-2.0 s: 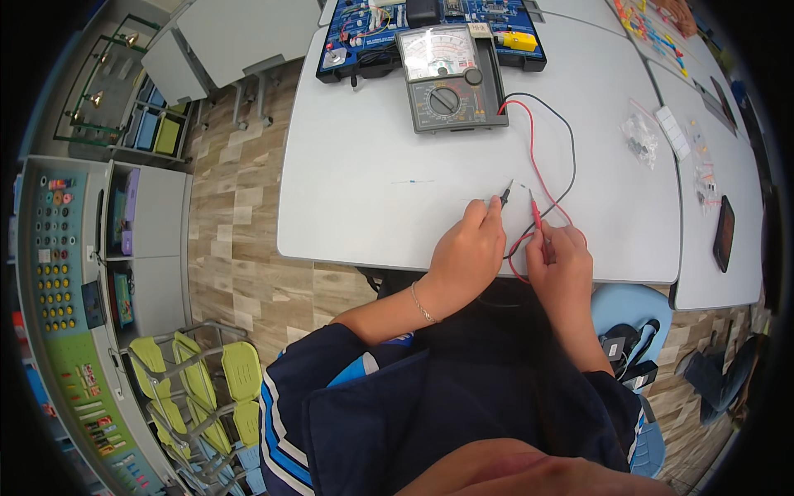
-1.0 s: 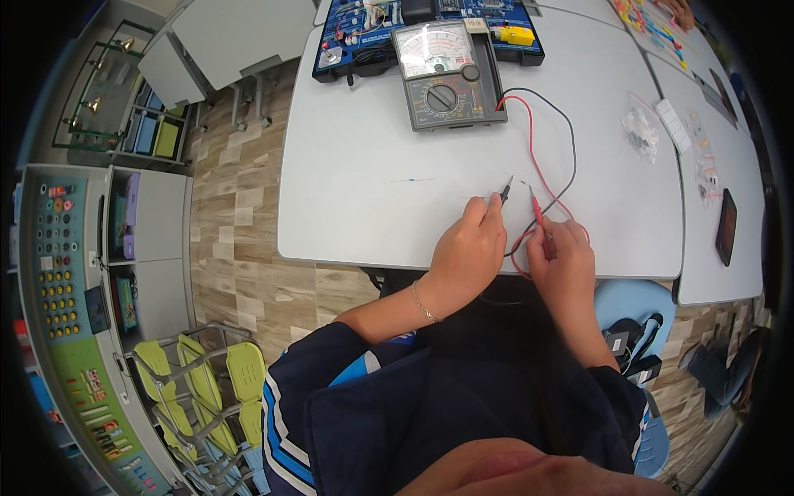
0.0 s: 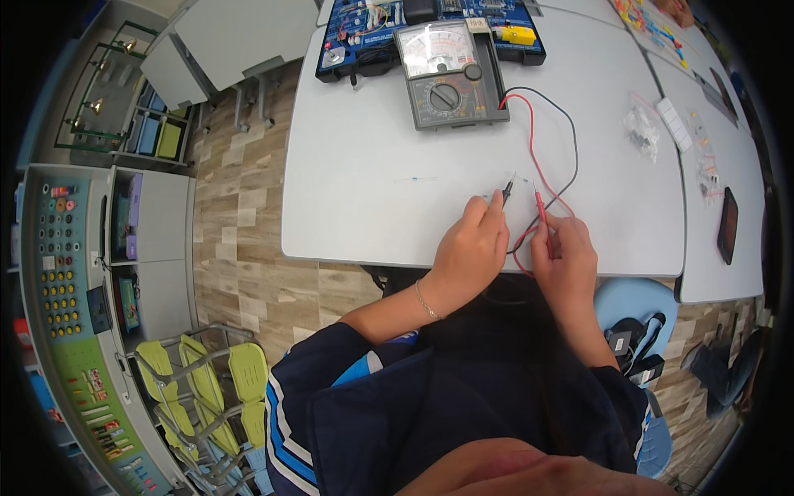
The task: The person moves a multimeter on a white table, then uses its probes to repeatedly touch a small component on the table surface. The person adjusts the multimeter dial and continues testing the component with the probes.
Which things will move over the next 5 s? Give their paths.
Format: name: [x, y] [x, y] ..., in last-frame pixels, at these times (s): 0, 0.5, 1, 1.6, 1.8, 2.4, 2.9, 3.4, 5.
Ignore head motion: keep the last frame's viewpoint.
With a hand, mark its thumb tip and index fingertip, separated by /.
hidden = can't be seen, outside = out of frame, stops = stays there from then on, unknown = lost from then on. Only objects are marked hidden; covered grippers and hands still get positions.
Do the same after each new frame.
black multimeter probe: [506, 193] [467, 229] [464, 227] [472, 225] stops
red multimeter probe: [542, 212] [516, 229] stops
left hand: [501, 220]/[501, 194] [466, 242]/[467, 221] [465, 240]/[463, 223] [466, 251]/[468, 234] stops
right hand: [543, 227]/[547, 218] [517, 242]/[522, 231] [510, 237]/[516, 228] stops

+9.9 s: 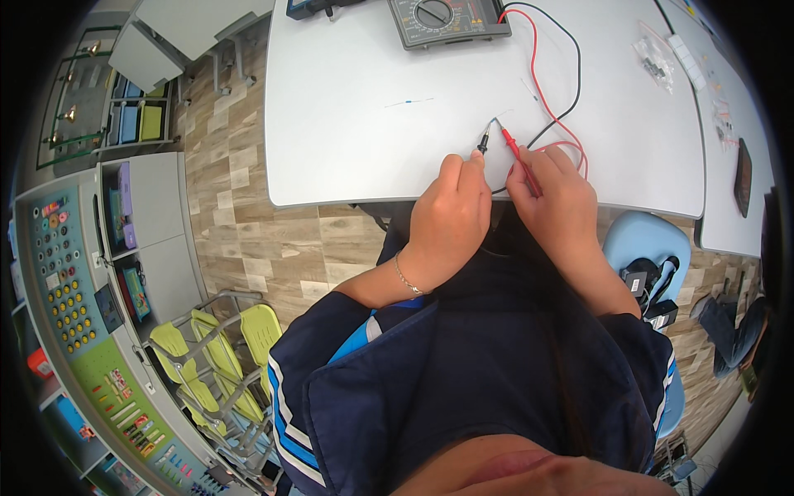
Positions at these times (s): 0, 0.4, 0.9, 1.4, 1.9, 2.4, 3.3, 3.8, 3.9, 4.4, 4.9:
black multimeter probe: [483, 145] [483, 145] [483, 145] [482, 144] [438, 153] [425, 152] [401, 141] stops
red multimeter probe: [517, 153] [516, 152] [517, 151] [517, 152] [536, 113] [505, 101] [448, 124] stops
left hand: [478, 177]/[479, 159] [479, 176]/[479, 161] [478, 177]/[478, 161] [478, 177]/[479, 158] [443, 162]/[438, 144] [429, 161]/[423, 146] [405, 149]/[398, 139] stops
right hand: [520, 167]/[523, 155] [519, 166]/[524, 158] [519, 165]/[524, 158] [518, 166]/[524, 156] [527, 132]/[539, 117] [504, 117]/[515, 114] [455, 143]/[454, 118] stops

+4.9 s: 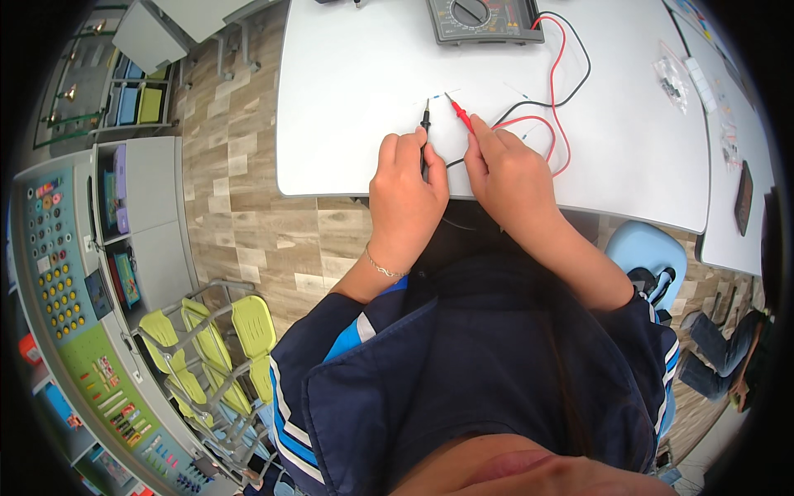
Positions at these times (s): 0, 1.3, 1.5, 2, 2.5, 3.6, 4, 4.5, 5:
black multimeter probe: [424, 133] [426, 129] [426, 129] [425, 138] [502, 149] [567, 135] [543, 127] [492, 147] [497, 158]
red multimeter probe: [466, 120] [465, 118] [465, 117] [469, 113] [506, 107] [582, 104] [582, 106] [562, 143] [556, 157]
right hand: [472, 142]/[474, 118] [471, 143]/[476, 119] [471, 141]/[476, 119] [473, 140]/[477, 109] [519, 144]/[523, 110] [586, 125]/[585, 106] [586, 126]/[584, 106] [570, 160]/[572, 149] [558, 166]/[566, 163]

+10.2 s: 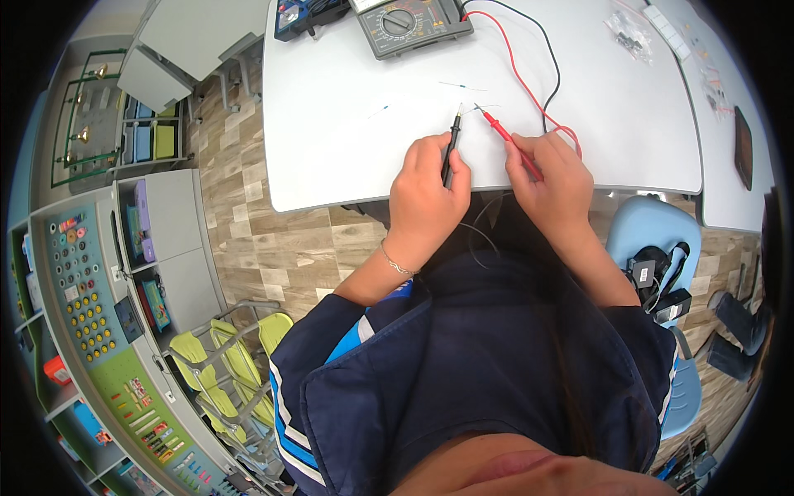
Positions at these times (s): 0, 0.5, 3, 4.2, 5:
black multimeter probe: [452, 145] [438, 125] [444, 115] stops
red multimeter probe: [507, 139] [510, 122] [507, 106] stops
left hand: [454, 155]/[446, 140] [443, 135]/[435, 122] [448, 126]/[438, 118] stops
right hand: [513, 147]/[518, 143] [511, 126]/[516, 124] [509, 113]/[516, 110] stops

